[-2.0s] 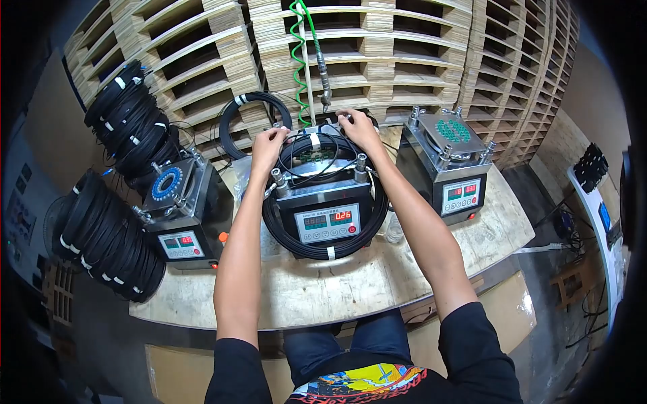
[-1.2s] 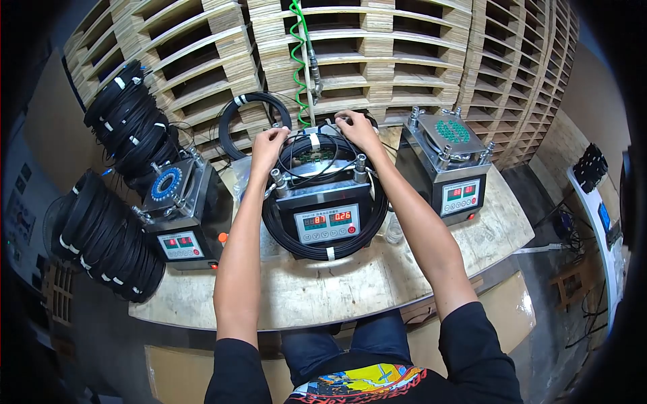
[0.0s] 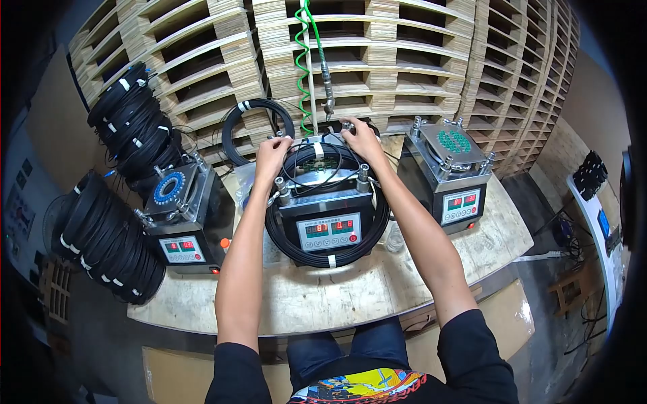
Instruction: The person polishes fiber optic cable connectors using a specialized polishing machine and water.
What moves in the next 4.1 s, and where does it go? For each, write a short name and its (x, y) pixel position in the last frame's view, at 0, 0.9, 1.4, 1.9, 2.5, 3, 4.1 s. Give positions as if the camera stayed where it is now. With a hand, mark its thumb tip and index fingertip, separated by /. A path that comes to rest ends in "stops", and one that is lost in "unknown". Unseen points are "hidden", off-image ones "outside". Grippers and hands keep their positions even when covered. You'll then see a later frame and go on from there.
right hand: (341, 131)/(341, 119) (343, 131)/(341, 121) (341, 130)/(340, 122) (343, 129)/(341, 123) (343, 130)/(343, 122) (343, 130)/(340, 121) (345, 117)/(347, 126)

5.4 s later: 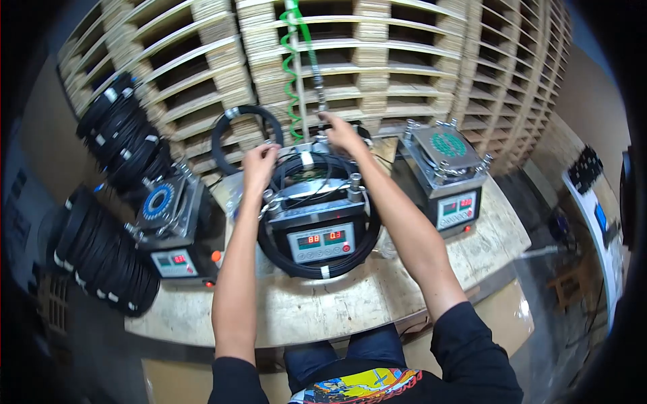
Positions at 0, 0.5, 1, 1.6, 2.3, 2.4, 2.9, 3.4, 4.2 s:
left hand: (274, 147)/(279, 147) (258, 139)/(264, 144) (257, 127)/(283, 139) (247, 161)/(251, 164) (274, 213)/(263, 204) (290, 215)/(275, 203) (295, 211)/(264, 176) (296, 210)/(262, 179) (295, 209)/(262, 182)
right hand: (327, 133)/(318, 113) (340, 154)/(338, 141) (340, 154)/(339, 145) (342, 154)/(341, 145) (347, 152)/(345, 148) (349, 151)/(346, 147) (384, 171)/(385, 159) (371, 194)/(379, 178) (337, 214)/(340, 181)

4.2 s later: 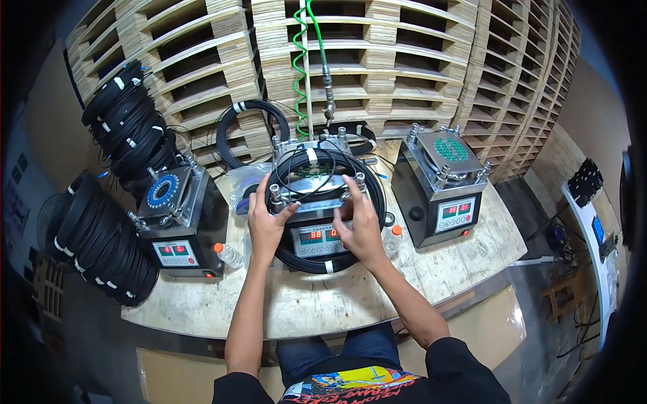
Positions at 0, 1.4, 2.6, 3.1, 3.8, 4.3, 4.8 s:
left hand: (301, 204)/(269, 176) (283, 200)/(268, 177) (302, 145)/(299, 141) (263, 168)/(257, 163) (248, 226)/(248, 209) (252, 225)/(251, 214) (259, 248)/(256, 233)
right hand: (341, 211)/(346, 179) (322, 141)/(325, 130) (329, 137)/(336, 131) (355, 149)/(360, 146) (382, 203)/(375, 190) (389, 193)/(382, 179) (394, 200)/(385, 184)

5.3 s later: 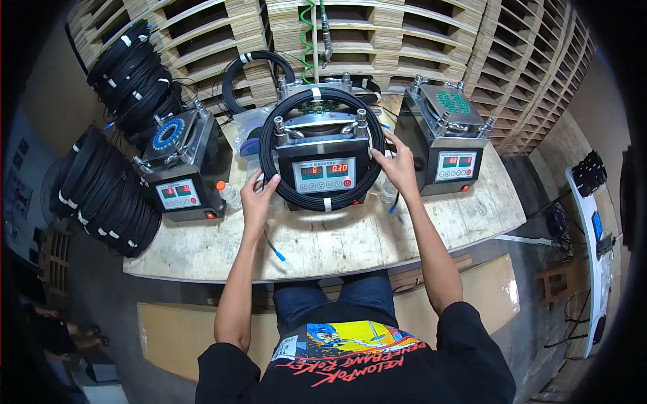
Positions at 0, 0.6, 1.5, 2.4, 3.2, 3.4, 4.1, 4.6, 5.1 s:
coiled black fiber optic cable: (322, 149) (330, 238) (330, 259) stops
metal polishing fixture plate with green slots: (319, 111) (319, 111) (319, 111) (300, 75) (281, 67) (280, 67) (278, 59) (276, 65) (277, 65)
metal spray gun with green hose: (328, 43) (328, 43) (328, 43) (328, 43) (328, 43) (328, 43) (329, 43) (346, 44) (347, 56)
left hand: (278, 176)/(265, 167) (274, 260)/(261, 245) (264, 233)/(261, 222) (285, 94)/(279, 89) (271, 95)/(265, 105) (266, 93)/(262, 95) (274, 95)/(257, 71) (274, 98)/(256, 72) (270, 101)/(252, 71)
right hand: (373, 151)/(383, 133) (391, 239)/(398, 219) (385, 184)/(383, 178) (332, 53)/(338, 51) (337, 79)/(329, 75) (337, 88)/(332, 83) (321, 48)/(330, 36) (334, 48)/(333, 45) (336, 63)/(331, 45)

